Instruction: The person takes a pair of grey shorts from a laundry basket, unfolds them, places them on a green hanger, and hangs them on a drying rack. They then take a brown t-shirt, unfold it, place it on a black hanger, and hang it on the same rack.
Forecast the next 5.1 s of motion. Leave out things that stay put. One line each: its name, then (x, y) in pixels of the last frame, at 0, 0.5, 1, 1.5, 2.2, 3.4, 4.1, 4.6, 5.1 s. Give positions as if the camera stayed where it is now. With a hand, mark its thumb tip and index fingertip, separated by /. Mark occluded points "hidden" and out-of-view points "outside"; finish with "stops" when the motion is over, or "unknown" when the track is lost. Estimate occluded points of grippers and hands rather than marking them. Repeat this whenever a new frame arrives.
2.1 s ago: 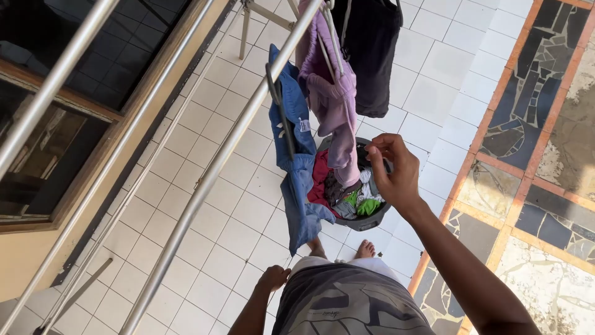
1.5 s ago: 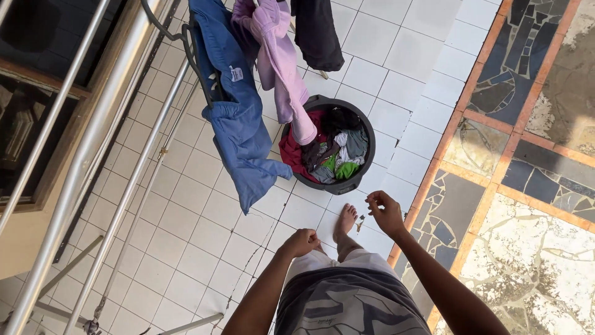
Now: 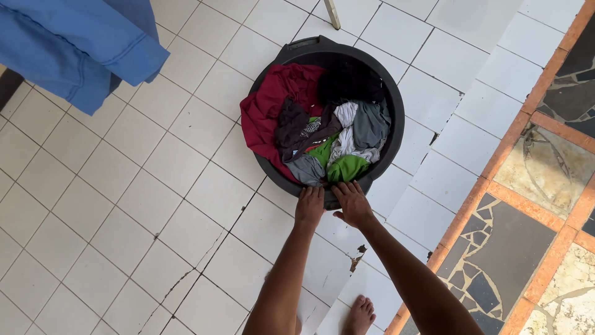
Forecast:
black round laundry basket: (324, 121) (322, 170) (323, 205) (322, 210) stops
grey drawstring shorts: (372, 126) (372, 126) (372, 126) (372, 217) (378, 223) outside outside hidden hidden
left hand: (325, 209)/(321, 188) (319, 266)/(316, 242) (322, 306)/(319, 284) (364, 240)/(362, 222) (368, 230)/(363, 215) unknown
right hand: (333, 215)/(333, 189) (336, 266)/(327, 244) (340, 309)/(330, 287) (371, 236)/(390, 219) (403, 261)/(399, 249) unknown

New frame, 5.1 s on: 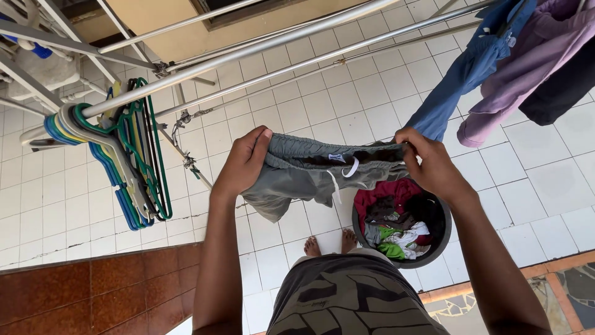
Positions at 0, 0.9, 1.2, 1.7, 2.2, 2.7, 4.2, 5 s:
grey drawstring shorts: (325, 172) (319, 175) (314, 175) (304, 176) (321, 169) (315, 145) (316, 180) (321, 175)
left hand: (263, 132)/(273, 150) (286, 179)/(274, 169) (268, 166)/(257, 171) (271, 144)/(275, 162) (263, 157)/(249, 151) (253, 127)/(247, 120) (300, 155)/(312, 148) (317, 177)/(315, 154)
right hand: (411, 153)/(397, 142) (367, 157)/(386, 149) (373, 160)/(378, 152) (366, 169)/(365, 169) (371, 156)/(379, 157) (385, 139)/(404, 143) (324, 161)/(318, 154) (338, 155)/(329, 145)

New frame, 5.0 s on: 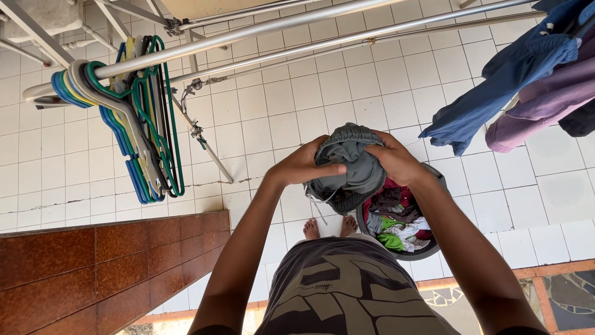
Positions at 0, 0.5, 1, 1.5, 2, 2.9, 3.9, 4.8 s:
grey drawstring shorts: (348, 167) (350, 171) (351, 166) (333, 166) (347, 165) (331, 170) (357, 168) (329, 177)
left hand: (347, 172)/(343, 144) (327, 147)/(335, 141) (329, 155)/(333, 148) (331, 136)/(341, 145) (317, 136)/(329, 143) (301, 161)/(305, 152) (313, 158)/(313, 150) (326, 170)/(323, 151)
right hand: (368, 148)/(359, 136) (357, 157)/(348, 151) (363, 171)/(364, 135) (354, 172)/(362, 168) (385, 149)/(396, 129) (363, 151)/(354, 148) (378, 138)/(367, 123) (350, 158)/(339, 150)

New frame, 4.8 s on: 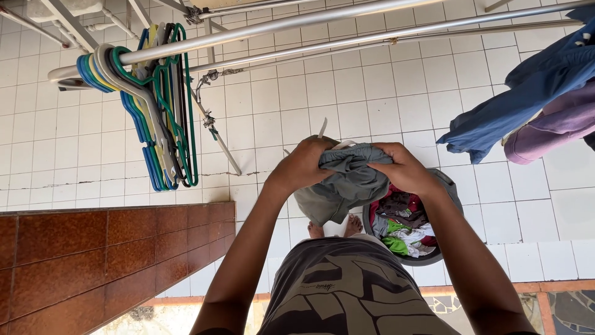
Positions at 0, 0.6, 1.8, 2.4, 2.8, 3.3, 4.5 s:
grey drawstring shorts: (346, 179) (342, 155) (340, 150) (344, 156) (357, 155) (321, 145) (377, 176)
left hand: (344, 172)/(342, 152) (342, 129)/(353, 132) (324, 149)/(325, 138) (326, 138)/(326, 128) (329, 133)/(329, 129) (322, 141)/(334, 151) (333, 161)/(328, 160)
right hand: (368, 161)/(357, 151) (365, 158)/(366, 152) (381, 146)/(374, 161) (391, 151)/(389, 153) (413, 138)/(425, 131) (353, 174)/(358, 157) (416, 145)/(393, 121)

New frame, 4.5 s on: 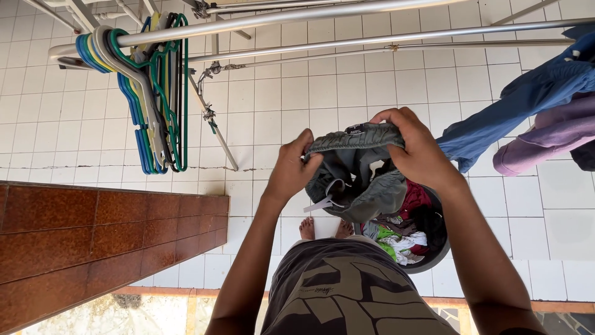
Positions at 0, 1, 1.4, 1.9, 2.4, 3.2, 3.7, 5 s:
grey drawstring shorts: (356, 170) (333, 155) (323, 173) (331, 158) (328, 151) (331, 161) (266, 181) (196, 166)
left hand: (316, 154)/(311, 153) (264, 152)/(278, 149) (259, 149)/(262, 162) (277, 158)/(251, 144) (267, 150)/(242, 166) (256, 150)/(255, 147) (208, 191)/(210, 186) (190, 160)/(191, 158)
right hand: (394, 142)/(373, 117) (409, 124)/(387, 136) (392, 149)/(390, 159) (391, 145)/(407, 144) (401, 142)/(397, 131) (390, 129)/(396, 131) (330, 141)/(330, 144) (158, 97)/(162, 88)

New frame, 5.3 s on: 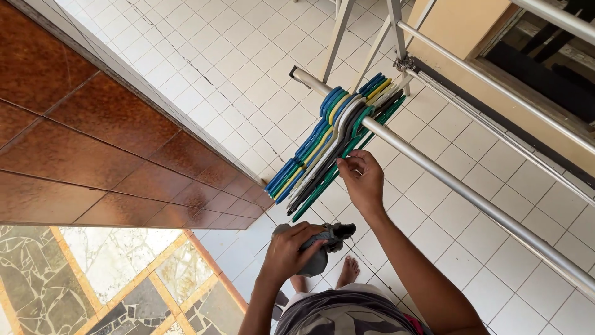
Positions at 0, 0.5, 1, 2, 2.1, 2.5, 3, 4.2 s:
grey drawstring shorts: (321, 244) (297, 251) (292, 297) (309, 316) (309, 314) (319, 311) (333, 306) (339, 307)
green plastic hanger: (348, 154) (381, 166) (393, 245) outside outside outside (433, 322) (420, 322)
left hand: (322, 239)/(323, 228) (308, 266)/(312, 254) (301, 292)/(304, 280) (308, 297)/(313, 286) (308, 295)/(313, 282) (329, 295)/(334, 285) (342, 291)/(347, 280) (353, 290)/(356, 281)
right hand: (339, 161)/(346, 157) (366, 184)/(374, 175) (397, 260)/(399, 252) outside outside outside (412, 323)/outside (406, 315)/outside

